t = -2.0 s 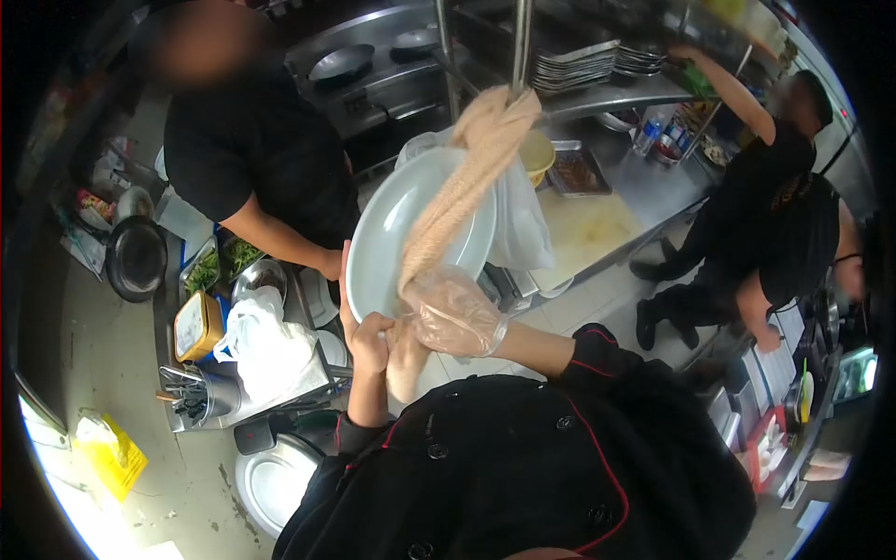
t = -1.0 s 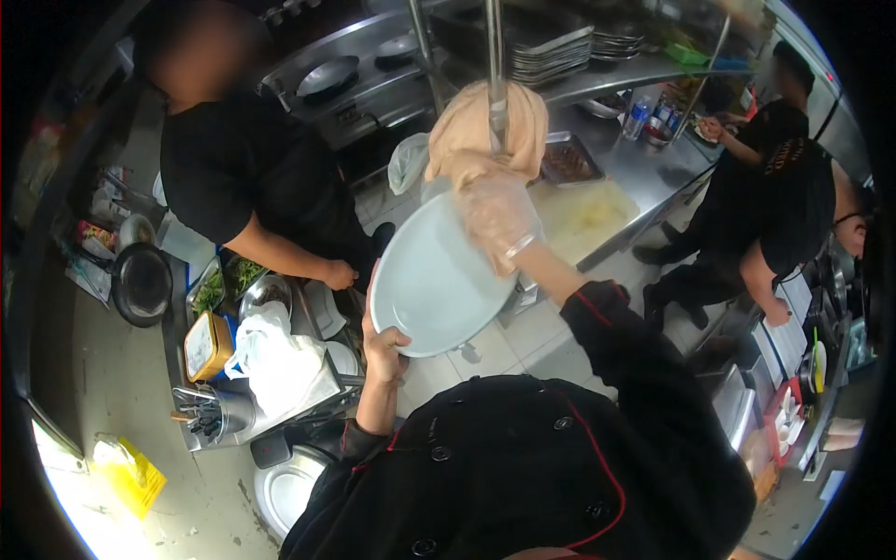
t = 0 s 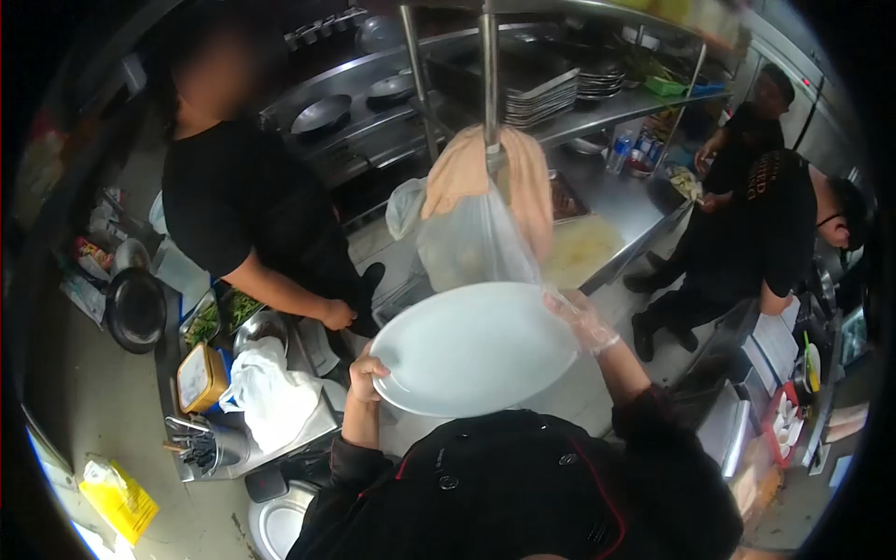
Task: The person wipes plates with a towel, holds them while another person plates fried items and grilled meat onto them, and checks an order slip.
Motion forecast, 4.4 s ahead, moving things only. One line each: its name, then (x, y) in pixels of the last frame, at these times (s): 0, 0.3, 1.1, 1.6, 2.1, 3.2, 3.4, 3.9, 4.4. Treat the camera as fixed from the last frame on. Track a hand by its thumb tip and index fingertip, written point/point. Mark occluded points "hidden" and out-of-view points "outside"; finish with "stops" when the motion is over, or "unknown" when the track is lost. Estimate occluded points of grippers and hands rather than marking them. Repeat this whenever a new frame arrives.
white oval plate: (476, 349) (561, 324) (616, 306) (584, 291) (578, 350) outside outside (305, 546) (294, 530)
peach towel: (512, 182) (512, 182) (560, 203) (523, 202) (514, 206) (496, 200) stops
metal tongs: hidden hidden hidden hidden hidden (186, 447) (188, 452) (192, 435) (222, 432)
left hand: (378, 369)/(399, 335) (494, 256)/(508, 244) (585, 269)/(595, 256) (526, 234)/(528, 208) (474, 318)/(493, 306) outside outside outside outside
right hand: (549, 299)/(546, 295) (661, 328)/(642, 333) (668, 324)/(657, 319) (638, 304)/(633, 293) (661, 347)/(649, 344) (176, 442)/(171, 440) (179, 452)/(173, 448) (202, 417)/(191, 412) (229, 430)/(223, 420)

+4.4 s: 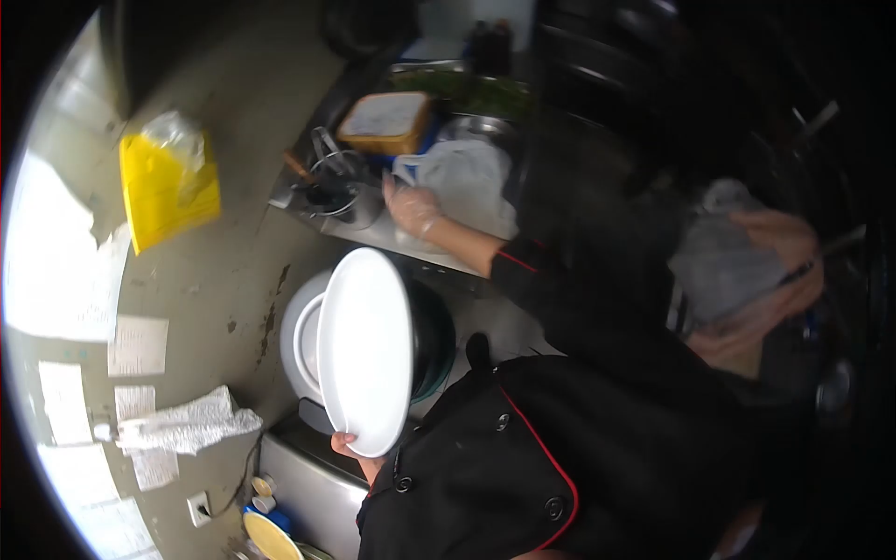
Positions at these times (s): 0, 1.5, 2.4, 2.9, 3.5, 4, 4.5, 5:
white oval plate: (365, 351) (737, 385) (745, 365) (746, 367) (744, 367) (744, 367) (735, 359) (738, 361)
metal tongs: (381, 193) (775, 342) (777, 344) (775, 336) (761, 315) (759, 343) (758, 371) (759, 361)
rectangular steel tray: hidden (771, 310) (771, 310) (771, 310) (767, 298) (763, 314) (762, 342) (758, 335)
grilled meat: hidden (775, 310) (773, 310) (772, 307) (761, 292) (762, 310) (767, 340) (768, 339)
left hand: (350, 437)/(353, 403) (713, 387)/(718, 364) (727, 378)/(725, 354) (729, 386)/(725, 360) (725, 388)/(724, 362) (726, 388)/(724, 362) (713, 384)/(713, 357) (720, 386)/(717, 358)
right hand: (393, 198)/(394, 182) (778, 362)/(778, 361) (784, 359)/(777, 366) (780, 351)/(773, 358) (763, 327)/(754, 334) (761, 358)/(757, 361) (758, 391)/(749, 397) (755, 378)/(749, 385)

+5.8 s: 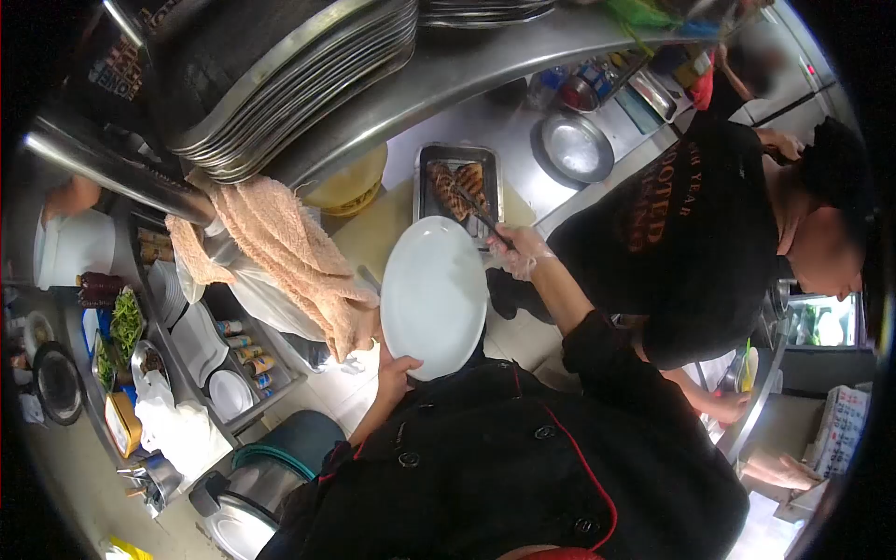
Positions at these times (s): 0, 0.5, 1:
white oval plate: (434, 297) (448, 286) (463, 261)
left hand: (415, 361)/(396, 319) (419, 316)/(418, 298) (443, 287)/(434, 270)

